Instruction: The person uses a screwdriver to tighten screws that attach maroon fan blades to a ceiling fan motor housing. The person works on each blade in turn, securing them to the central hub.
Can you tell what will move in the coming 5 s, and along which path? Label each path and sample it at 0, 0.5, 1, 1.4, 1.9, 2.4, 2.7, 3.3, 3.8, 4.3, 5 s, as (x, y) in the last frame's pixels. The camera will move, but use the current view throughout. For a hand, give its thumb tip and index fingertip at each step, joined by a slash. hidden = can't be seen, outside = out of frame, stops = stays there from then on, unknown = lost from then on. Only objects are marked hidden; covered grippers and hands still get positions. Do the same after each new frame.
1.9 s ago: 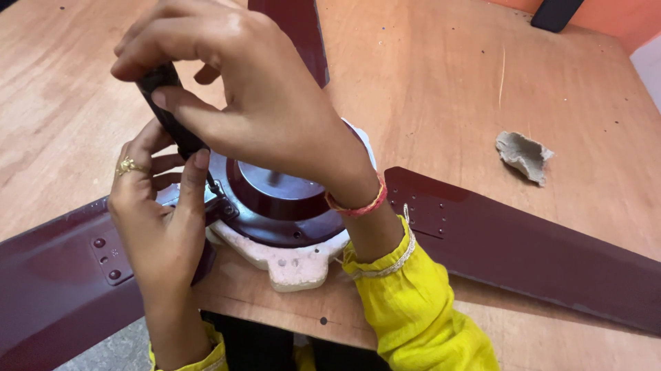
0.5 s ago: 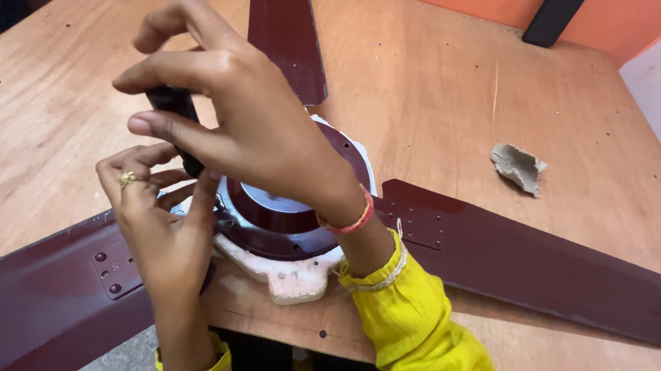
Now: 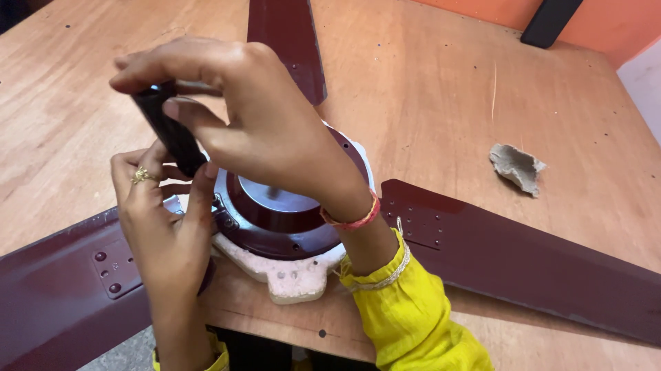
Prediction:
black-handled screwdriver: (180, 142) (192, 142) (193, 135) (188, 153) (175, 146) (176, 158) (177, 150) (177, 159) (172, 152) (174, 157) (160, 169)
left hand: (214, 165)/(180, 138) (212, 161)/(190, 127) (207, 164)/(184, 131) (209, 181)/(166, 142) (75, 329)/outside (161, 291)/(118, 261) (188, 275)/(154, 252) (193, 273)/(154, 250) stops
right hand: (165, 109)/(114, 79) (154, 112)/(149, 75) (180, 104)/(140, 69) (146, 140)/(127, 97) (176, 130)/(113, 65) (155, 152)/(104, 78) (144, 143)/(121, 72) (137, 150)/(118, 76) (171, 130)/(84, 67) (199, 134)/(86, 110) (119, 123)/(75, 69)

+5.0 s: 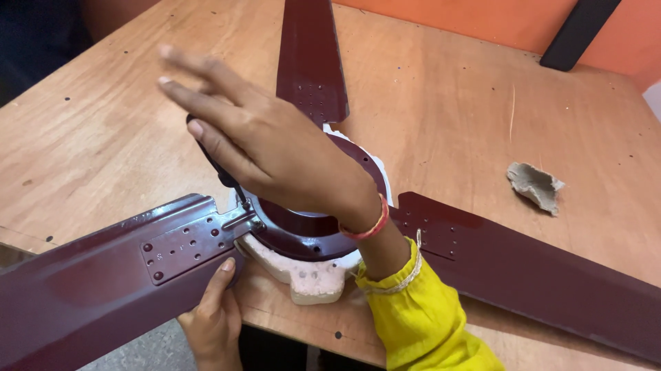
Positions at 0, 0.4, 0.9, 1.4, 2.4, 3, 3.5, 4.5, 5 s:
black-handled screwdriver: (219, 165) (224, 160) (224, 163) (226, 168) (222, 159) (235, 151) (228, 151) (234, 147) (213, 155)
right hand: (195, 128)/(167, 89) (184, 136)/(175, 78) (203, 127)/(180, 70) (197, 141)/(166, 83) (191, 163)/(170, 102) (195, 122)/(194, 70) (199, 136)/(210, 93) (221, 121)/(223, 85) (177, 159)/(171, 106)

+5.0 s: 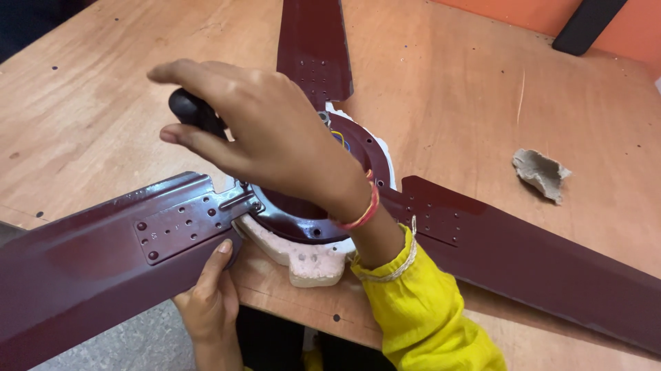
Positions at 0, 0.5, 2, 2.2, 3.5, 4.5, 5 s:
black-handled screwdriver: (209, 129) (208, 146) (236, 160) (235, 160) (251, 133) (234, 145) (220, 147)
left hand: (226, 248)/(188, 225) (226, 248)/(190, 225) (229, 248)/(192, 225) (229, 248)/(192, 226) (230, 250)/(196, 228) (232, 249)/(200, 227) (234, 248)/(201, 228)
right hand: (170, 132)/(162, 72) (182, 126)/(158, 81) (207, 153)/(200, 119) (203, 151)/(205, 117) (226, 90)/(250, 84) (200, 111)/(221, 98) (199, 115)/(199, 96)

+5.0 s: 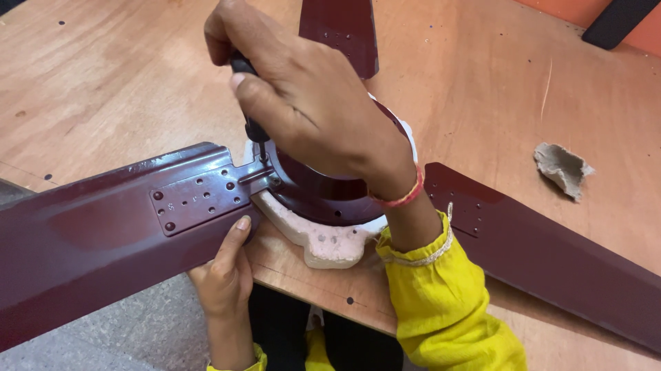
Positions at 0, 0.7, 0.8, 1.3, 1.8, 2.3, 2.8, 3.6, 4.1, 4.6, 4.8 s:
black-handled screwdriver: (253, 111) (267, 98) (268, 99) (221, 101) (234, 92) (236, 89) (235, 99) (234, 88) (254, 80) (386, 82) (427, 82)
right hand: (234, 72)/(233, 49) (219, 36)/(258, 33) (221, 42)/(267, 43) (191, 91)/(210, 55) (204, 81)/(218, 47) (209, 82)/(226, 43) (202, 96)/(234, 51) (223, 86)/(205, 27) (224, 79)/(246, 19) unknown

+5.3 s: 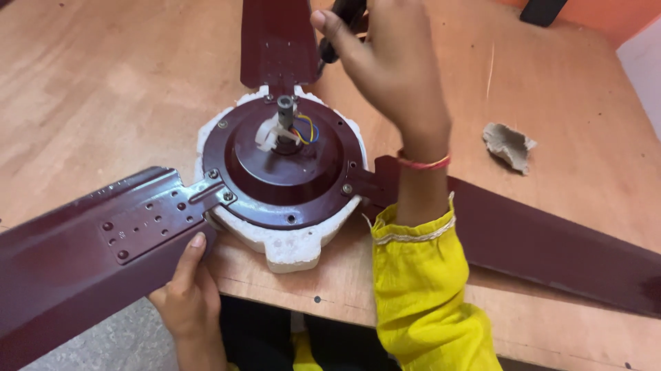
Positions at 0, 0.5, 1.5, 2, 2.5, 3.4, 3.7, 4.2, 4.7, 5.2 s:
black-handled screwdriver: (336, 36) (311, 43) (286, 32) (279, 29) (274, 25) (275, 29) (280, 32) (276, 27) (274, 28) (282, 32)
left hand: (199, 243)/(160, 223) (256, 295)/(248, 268) (291, 50)/outside (289, 32)/(284, 2) (284, 21)/(281, 15) (295, 44)/(283, 38) (293, 46)/(289, 28) (288, 46)/outside (286, 29)/(280, 12) (294, 45)/(294, 34)
right hand: (318, 19)/(340, 14) (287, 25)/(312, 8) (275, 8)/outside outside outside outside outside outside outside outside

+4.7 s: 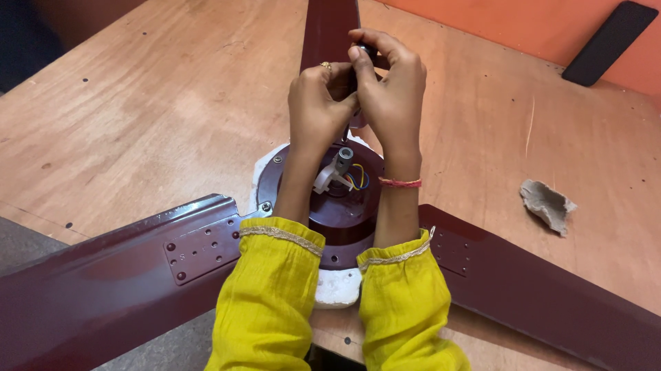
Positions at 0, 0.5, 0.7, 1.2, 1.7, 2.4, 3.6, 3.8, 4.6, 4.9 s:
black-handled screwdriver: (355, 82) (360, 85) (358, 86) (337, 70) (335, 73) stops
left hand: (365, 84)/(361, 68) (367, 96)/(368, 85) (364, 96)/(365, 81) (346, 76)/(332, 64) (347, 76)/(333, 64) (344, 74)/(330, 65) (347, 75)/(329, 65) (348, 78)/(329, 68) (342, 90)/(335, 65) (344, 93)/(332, 74)
right hand: (356, 50)/(356, 35) (351, 52)/(375, 41) (347, 52)/(367, 35) (335, 44)/(344, 19) (335, 40)/(339, 15) (328, 45)/(333, 23) (327, 43)/(329, 21) (327, 47)/(330, 23) (335, 41)/(331, 12) (338, 45)/(329, 13)

